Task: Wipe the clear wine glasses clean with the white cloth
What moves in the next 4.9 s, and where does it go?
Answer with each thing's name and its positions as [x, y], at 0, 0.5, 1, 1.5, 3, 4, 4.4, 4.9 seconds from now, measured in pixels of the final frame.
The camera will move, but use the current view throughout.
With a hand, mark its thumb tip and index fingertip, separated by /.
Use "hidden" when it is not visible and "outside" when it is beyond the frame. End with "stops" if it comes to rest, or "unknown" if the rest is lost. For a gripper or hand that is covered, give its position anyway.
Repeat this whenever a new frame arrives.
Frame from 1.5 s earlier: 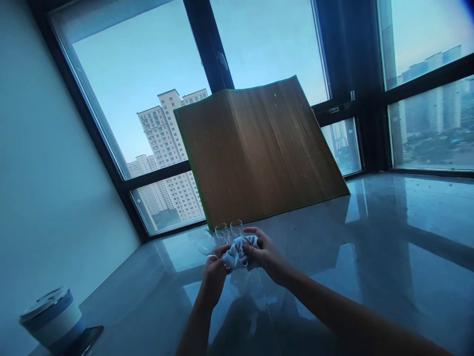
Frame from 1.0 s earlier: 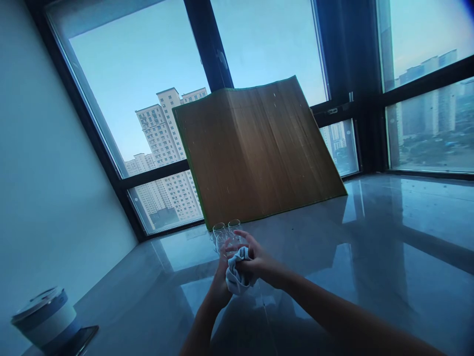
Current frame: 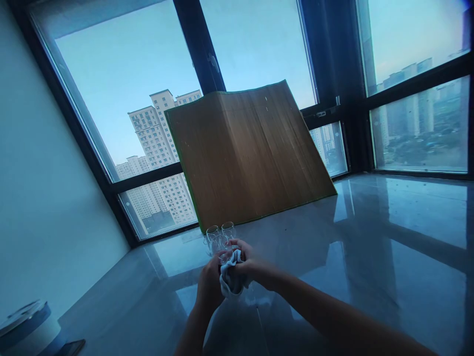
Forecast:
white cloth: [231, 274] [235, 258] [257, 233] [264, 234] [263, 231] [243, 243] [243, 241] [236, 247]
clear wine glass: [227, 255] [237, 234] [260, 221] [266, 225] stops
clear wine glass: hidden hidden [216, 254] [216, 254] [209, 250] [229, 262] [227, 257] [226, 257]
left hand: [232, 265]/[233, 255] [224, 261]/[224, 254] [206, 255]/[199, 250] [218, 255]/[209, 251] [212, 251]/[204, 251] [231, 271]/[230, 253] [228, 267]/[226, 249] [227, 266]/[224, 249]
right hand: [227, 270]/[226, 245] [232, 248]/[234, 232] [257, 227]/[260, 221] [264, 229]/[267, 219] [262, 225]/[273, 214] [243, 242]/[244, 226] [246, 242]/[243, 227] [240, 255]/[234, 234]

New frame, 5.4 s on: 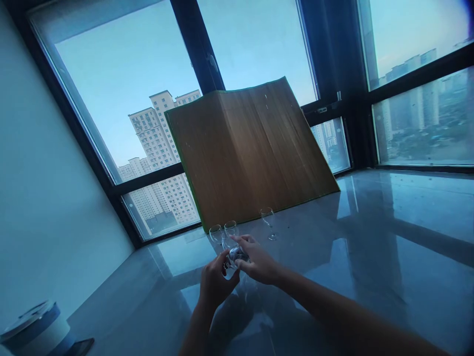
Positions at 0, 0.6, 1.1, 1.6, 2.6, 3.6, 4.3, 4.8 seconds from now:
white cloth: [238, 255] [238, 260] [239, 259] [241, 256] [244, 250] [260, 240] [276, 236] [293, 235]
clear wine glass: [231, 260] [232, 264] [232, 264] [233, 262] [232, 254] [256, 234] [273, 230] [274, 230]
left hand: [234, 269]/[232, 252] [233, 273]/[233, 256] [241, 271]/[235, 257] [242, 270]/[234, 256] [235, 263]/[230, 253] [221, 251]/[221, 251] [226, 256]/[222, 250] unknown
right hand: [237, 263]/[230, 236] [234, 276]/[228, 235] [233, 269]/[229, 238] [236, 259]/[231, 237] [241, 240]/[241, 230] [259, 245]/[259, 225] [277, 236]/[282, 219] [295, 235]/[298, 221]

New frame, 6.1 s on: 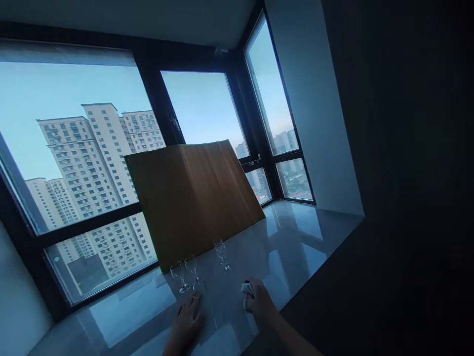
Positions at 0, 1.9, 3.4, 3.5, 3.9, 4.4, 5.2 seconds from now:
white cloth: [247, 294] [248, 293] [247, 293] [247, 292] [250, 291] [252, 292] [193, 277]
clear wine glass: [192, 282] [192, 282] [192, 282] [192, 282] [192, 282] [194, 301] [190, 298]
left hand: [202, 312]/[200, 295] [173, 331]/[179, 329] unknown
right hand: [253, 297]/[244, 284] [251, 295]/[244, 285] [251, 296]/[244, 284] [251, 296]/[244, 284] [251, 294]/[246, 286] [250, 292]/[248, 287] [196, 279]/[193, 268]

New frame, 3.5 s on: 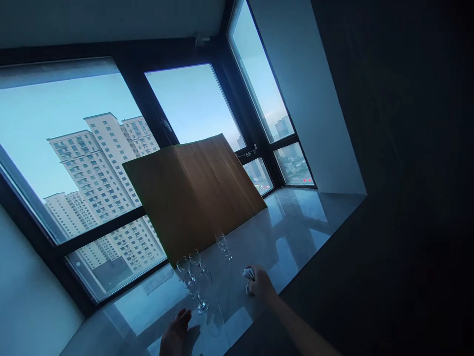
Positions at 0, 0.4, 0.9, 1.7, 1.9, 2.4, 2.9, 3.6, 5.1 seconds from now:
white cloth: [249, 278] [252, 277] [253, 277] [195, 269] [200, 263] [198, 266] [194, 271] [198, 280] [195, 283]
clear wine glass: [197, 294] [197, 294] [189, 287] [182, 282] [188, 273] [182, 276] [177, 278] [183, 284] [182, 286]
left hand: [180, 311]/[183, 307] [185, 288]/[183, 286] [193, 283]/[198, 281] [199, 287]/[195, 283] [202, 282]/[192, 277] [198, 279]/[190, 271] [193, 280]/[185, 272] [199, 286]/[198, 272] [203, 285]/[200, 280]
right hand: [253, 282]/[246, 271] [253, 279]/[247, 273] [251, 278]/[249, 273] [199, 270]/[194, 261] [203, 263]/[199, 254] [197, 268]/[196, 258] [195, 281]/[193, 260] [196, 282]/[193, 266] [196, 276]/[194, 276]

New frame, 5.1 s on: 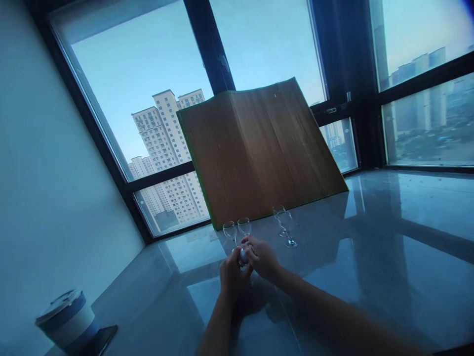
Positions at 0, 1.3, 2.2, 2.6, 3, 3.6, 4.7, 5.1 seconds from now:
white cloth: [244, 255] [247, 253] [247, 251] [246, 251] [248, 247] stops
clear wine glass: [241, 259] [244, 257] [244, 256] [243, 254] [244, 251] stops
left hand: [253, 260]/[248, 252] [253, 255]/[250, 255] [253, 256]/[249, 255] [253, 254]/[248, 255] [251, 252]/[247, 253] stops
right hand: [245, 246]/[242, 246] [245, 245]/[243, 246] [244, 245]/[241, 243] [244, 237]/[242, 238] [249, 233]/[246, 233] [252, 231]/[249, 230] [245, 240]/[244, 230] [247, 235]/[248, 229]

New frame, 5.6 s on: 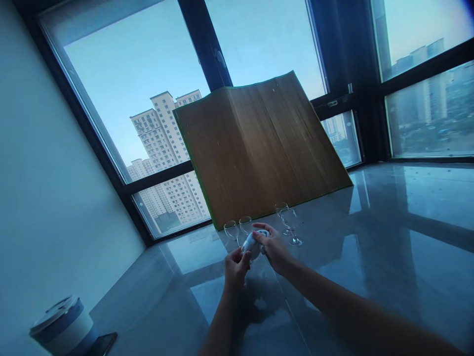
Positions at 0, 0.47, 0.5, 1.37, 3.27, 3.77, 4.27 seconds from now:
white cloth: [254, 243] [261, 234] [260, 236] [249, 270] [250, 266] [255, 267] [258, 267]
clear wine glass: [247, 247] [239, 258] [237, 258] [236, 244] [264, 231] stops
left hand: [250, 250]/[250, 261] [230, 244]/[238, 243] [226, 243]/[235, 241] [236, 243]/[237, 238] [222, 248]/[225, 241] [217, 250]/[222, 243] [224, 248]/[230, 241]
right hand: [252, 231]/[253, 225] [264, 223]/[265, 224] [264, 224]/[265, 224] [244, 254]/[247, 239] [259, 251]/[263, 234] [257, 252]/[253, 236] [255, 250]/[248, 235]

